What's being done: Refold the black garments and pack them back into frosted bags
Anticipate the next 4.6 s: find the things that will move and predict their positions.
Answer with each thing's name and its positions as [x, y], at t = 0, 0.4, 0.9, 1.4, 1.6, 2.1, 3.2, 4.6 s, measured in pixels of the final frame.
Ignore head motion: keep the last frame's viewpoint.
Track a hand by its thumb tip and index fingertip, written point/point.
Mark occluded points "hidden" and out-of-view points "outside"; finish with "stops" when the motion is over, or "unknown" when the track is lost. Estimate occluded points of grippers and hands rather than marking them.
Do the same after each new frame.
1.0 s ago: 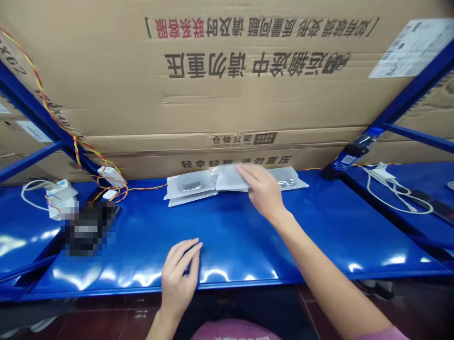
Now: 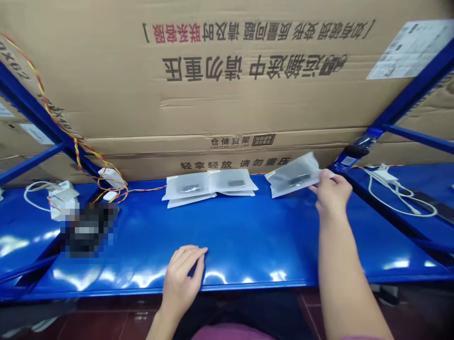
frosted bag with white label: [263, 214] [242, 261] [225, 253] [219, 260] [215, 261] [184, 254] [156, 235] [156, 235]
black garment: hidden hidden hidden hidden hidden [241, 236] [244, 236] [247, 246]
left hand: [200, 255]/[208, 252] [216, 221]/[217, 215] [218, 205]/[219, 214] [221, 210]/[221, 219] [221, 214]/[223, 223] [189, 208]/[190, 213] [230, 244]/[228, 224] [216, 243]/[221, 243]

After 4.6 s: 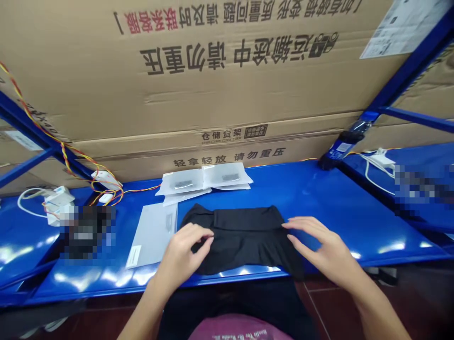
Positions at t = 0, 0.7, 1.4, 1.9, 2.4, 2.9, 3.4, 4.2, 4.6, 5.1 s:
black garment: [241, 240] [230, 247] [230, 238] [233, 235] [235, 238] [235, 237] [235, 238] [243, 249] [237, 250] [242, 236]
left hand: [210, 238]/[215, 238] [212, 195]/[211, 203] [213, 203]/[211, 203] [214, 202]/[211, 200] [215, 202]/[211, 203] [216, 203]/[211, 203] [216, 203]/[212, 202] [217, 238]/[221, 239] [207, 295]/[220, 290] [200, 232]/[198, 231]
right hand: [288, 236]/[281, 231] [253, 212]/[251, 206] [256, 188]/[256, 193] [253, 192]/[259, 192] [253, 191]/[259, 194] [255, 195]/[260, 191] [256, 194]/[260, 192] [279, 230]/[277, 229] [303, 281]/[287, 267] [290, 229]/[287, 220]

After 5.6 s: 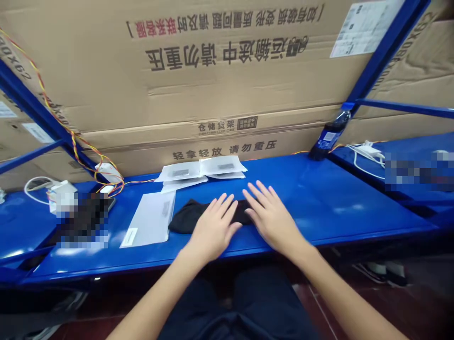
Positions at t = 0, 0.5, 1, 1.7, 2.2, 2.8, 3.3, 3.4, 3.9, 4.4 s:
frosted bag with white label: [150, 218] [150, 218] [150, 218] [150, 218] [150, 218] [150, 218] [150, 218] [149, 219] [179, 217] [212, 220]
black garment: [228, 213] [228, 210] [228, 211] [232, 210] [229, 214] [217, 214] [215, 218] [218, 222] [267, 221] [216, 264]
left hand: [235, 222]/[233, 203] [210, 221]/[202, 200] [232, 233]/[226, 207] [218, 243]/[226, 243] [199, 239]/[205, 236] [200, 241]/[207, 239] [172, 217]/[167, 211] [170, 215]/[163, 211] [170, 238]/[188, 225] [203, 251]/[220, 222]
right hand: [249, 208]/[244, 193] [259, 208]/[257, 195] [264, 196]/[267, 196] [259, 187]/[261, 184] [256, 209]/[267, 213] [210, 223]/[207, 219] [202, 245]/[206, 208] [204, 255]/[207, 213] [269, 216]/[261, 207] [231, 259]/[215, 246]

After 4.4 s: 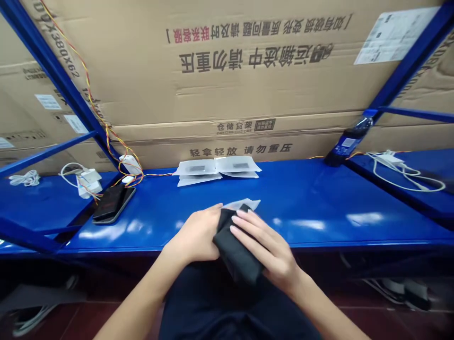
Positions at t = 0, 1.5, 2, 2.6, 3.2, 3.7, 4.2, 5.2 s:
frosted bag with white label: [228, 212] [236, 203] [231, 201] [232, 204] [238, 211] [238, 215] [225, 218] hidden
left hand: [221, 238]/[238, 212] [217, 217]/[240, 204] [217, 218]/[242, 200] [216, 224]/[230, 209] [209, 237]/[224, 225] [209, 232]/[217, 224] [197, 238]/[205, 236] [230, 230]/[228, 212]

